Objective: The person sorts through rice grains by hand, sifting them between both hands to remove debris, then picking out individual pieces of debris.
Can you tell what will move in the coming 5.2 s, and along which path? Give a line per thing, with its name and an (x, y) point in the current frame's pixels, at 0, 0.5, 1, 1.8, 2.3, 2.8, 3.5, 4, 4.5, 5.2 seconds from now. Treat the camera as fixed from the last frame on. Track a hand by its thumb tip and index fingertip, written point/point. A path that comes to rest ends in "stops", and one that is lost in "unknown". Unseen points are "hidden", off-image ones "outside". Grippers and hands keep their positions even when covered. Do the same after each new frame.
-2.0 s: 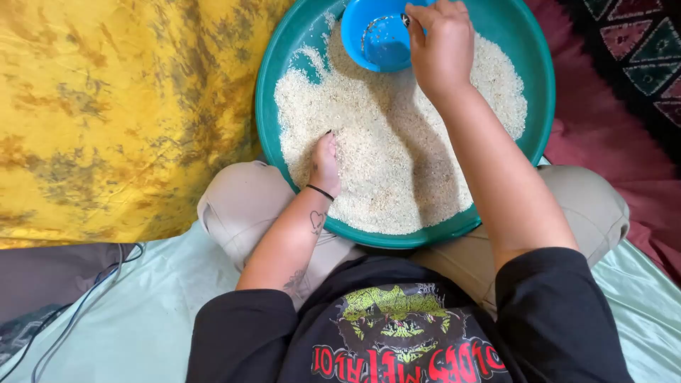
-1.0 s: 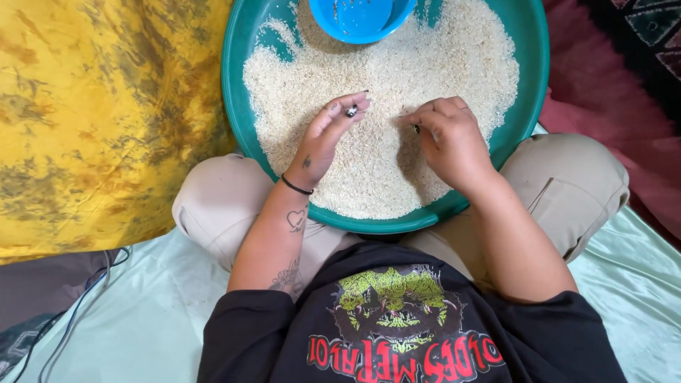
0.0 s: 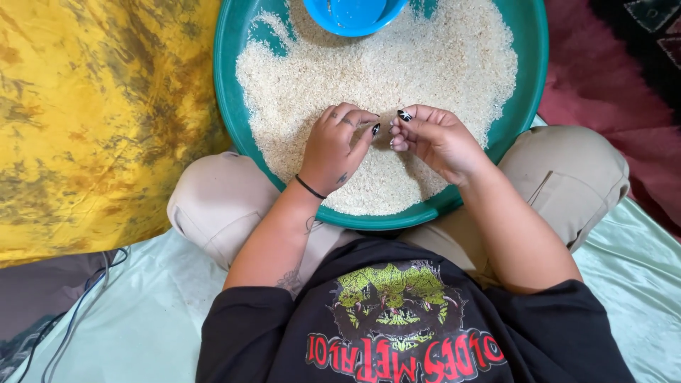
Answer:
white rice grains: (376, 101) (376, 101) (376, 101) (367, 118) (366, 117) (371, 109) (366, 132) (371, 124) (355, 132) (355, 140)
left hand: (369, 126)/(376, 120) (362, 123)/(368, 115) (361, 124)/(360, 103) (358, 139)/(353, 105) (325, 125)/(324, 115) (330, 124)/(335, 96) (354, 144)/(347, 115) (334, 133)/(347, 113) (344, 137)/(361, 111) (351, 148)/(373, 114)
right hand: (407, 118)/(400, 126) (433, 96)/(409, 102) outside (376, 146)/(376, 117) (417, 129)/(390, 101) (394, 149)/(391, 132) (390, 141)/(373, 118) (422, 109)/(394, 89) (408, 122)/(395, 115) (373, 131)/(373, 127)

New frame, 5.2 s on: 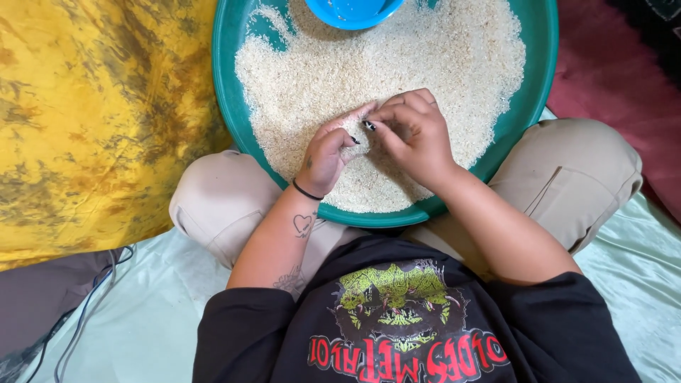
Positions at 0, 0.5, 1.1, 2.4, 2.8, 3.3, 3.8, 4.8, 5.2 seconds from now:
white rice grains: (354, 133) (373, 99) stops
left hand: (350, 141)/(373, 106) (352, 124)/(357, 100) (336, 116)/(339, 101) (343, 113)/(352, 107) (350, 118)/(356, 106) (387, 136)/(385, 130) (368, 117)/(366, 115) (313, 96)/(376, 95) (346, 119)/(372, 85)
right hand: (372, 123)/(372, 119) (417, 91)/(392, 92) (426, 98)/(411, 76) (406, 76)/(382, 81) (396, 100)/(392, 78) (412, 102)/(397, 88) (404, 89)/(381, 95) (414, 93)/(392, 70) (407, 86)/(382, 83)

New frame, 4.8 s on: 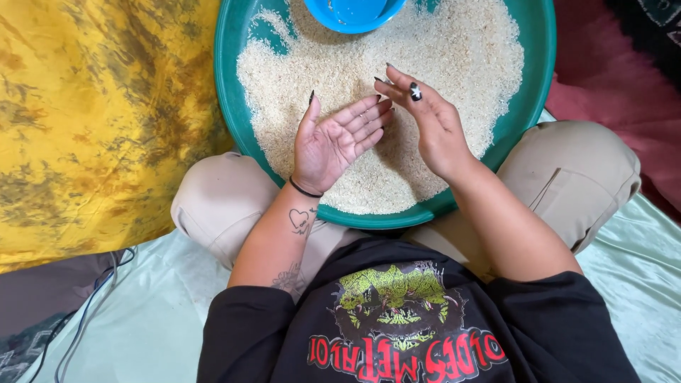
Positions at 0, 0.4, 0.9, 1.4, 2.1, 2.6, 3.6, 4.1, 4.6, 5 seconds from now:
white rice grains: (375, 100) (375, 100) (375, 100) (375, 100) (378, 118) (375, 120) (380, 101) (380, 101) (377, 119) (377, 120)
left hand: (313, 99)/(375, 99) (345, 122)/(372, 88) (329, 118)/(353, 69) (348, 121)/(313, 92) (356, 121)/(364, 111) (345, 102)/(360, 101) (383, 128)/(389, 118) (351, 109)/(352, 105) (365, 125)/(367, 121) (362, 113)/(371, 109)
right hand: (413, 96)/(391, 73) (406, 90)/(381, 86) (420, 83)/(376, 92) outside (396, 122)/(390, 111) (409, 99)/(377, 96) (423, 97)/(392, 81) (417, 112)/(407, 96) (387, 131)/(383, 117) (410, 119)/(390, 103)

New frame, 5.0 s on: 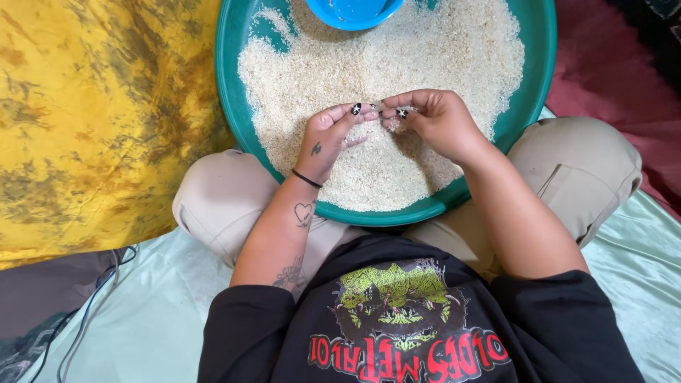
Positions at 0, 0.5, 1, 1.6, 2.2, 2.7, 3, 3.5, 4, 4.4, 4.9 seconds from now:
white rice grains: (375, 118) (358, 132) (354, 138) (353, 135) (375, 102) (375, 102) (375, 102) (344, 108) (325, 119) (334, 119) (343, 123)
left hand: (360, 111)/(368, 107) (357, 111)/(368, 105) (359, 116)/(370, 109) (355, 110)/(368, 104) (357, 111)/(369, 100) (347, 110)/(344, 95) (347, 107)/(326, 97) (351, 118)/(345, 95) (318, 94)/(339, 101) (317, 96)/(349, 81) (329, 102)/(360, 90)
right hand: (408, 117)/(387, 101) (390, 129)/(381, 125) (366, 138)/(368, 136) (370, 135)/(370, 130) (384, 128)/(391, 122) (410, 99)/(410, 100) (416, 86)/(412, 93) outside (400, 130)/(407, 105) (391, 126)/(384, 110) (370, 133)/(364, 127)

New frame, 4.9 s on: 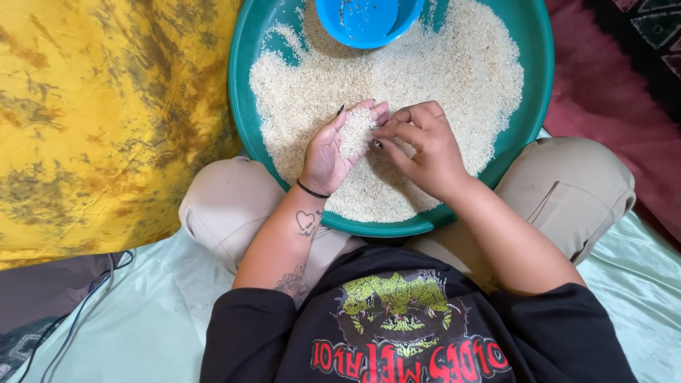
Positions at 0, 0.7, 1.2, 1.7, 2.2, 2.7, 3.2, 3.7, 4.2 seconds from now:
white rice grains: (355, 131) (361, 135) (361, 137) (375, 131) (394, 118) (390, 70) (400, 65) (402, 71) (400, 74)
left hand: (343, 110)/(372, 100) (347, 113)/(377, 105) (350, 114)/(380, 108) (369, 118)/(387, 99) (367, 69)/(344, 65) (393, 82)/(369, 58) (380, 84)/(373, 61) (362, 103)/(372, 64) (369, 96)/(393, 45)
right hand: (382, 141)/(377, 135) (373, 137)/(376, 134) (399, 116)/(390, 120) outside (429, 84)/(437, 55) (403, 99)/(406, 67) (456, 76)/(434, 50) (466, 86)/(437, 51) (458, 84)/(434, 43)

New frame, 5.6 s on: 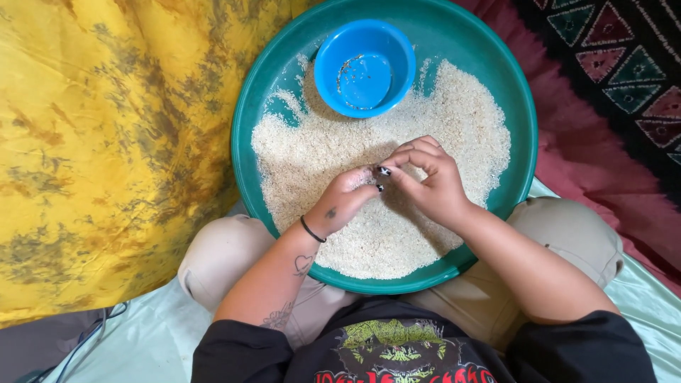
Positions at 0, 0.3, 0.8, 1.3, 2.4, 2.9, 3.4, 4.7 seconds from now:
small blue plastic bowl: (364, 70) (364, 70) (364, 70) (364, 70) (375, 118) (378, 29) (435, 42) (369, 69)
white rice grains: (378, 183) (378, 183) (378, 183) (378, 183) (378, 183) (378, 183) (370, 164) (375, 188)
left hand: (378, 190)/(385, 174) (378, 186)/(371, 168) (358, 168)/(365, 156) (372, 213)/(381, 183) (360, 199)/(334, 178) (357, 202)/(334, 175) (334, 46)/(339, 44) (358, 149)/(359, 129)
right hand: (387, 170)/(386, 167) (406, 152)/(393, 156) (414, 141)/(392, 140) (456, 102)/(421, 84) (416, 124)/(422, 96) (417, 40)/(424, 7) (460, 67)/(473, 44) (391, 129)/(387, 129)

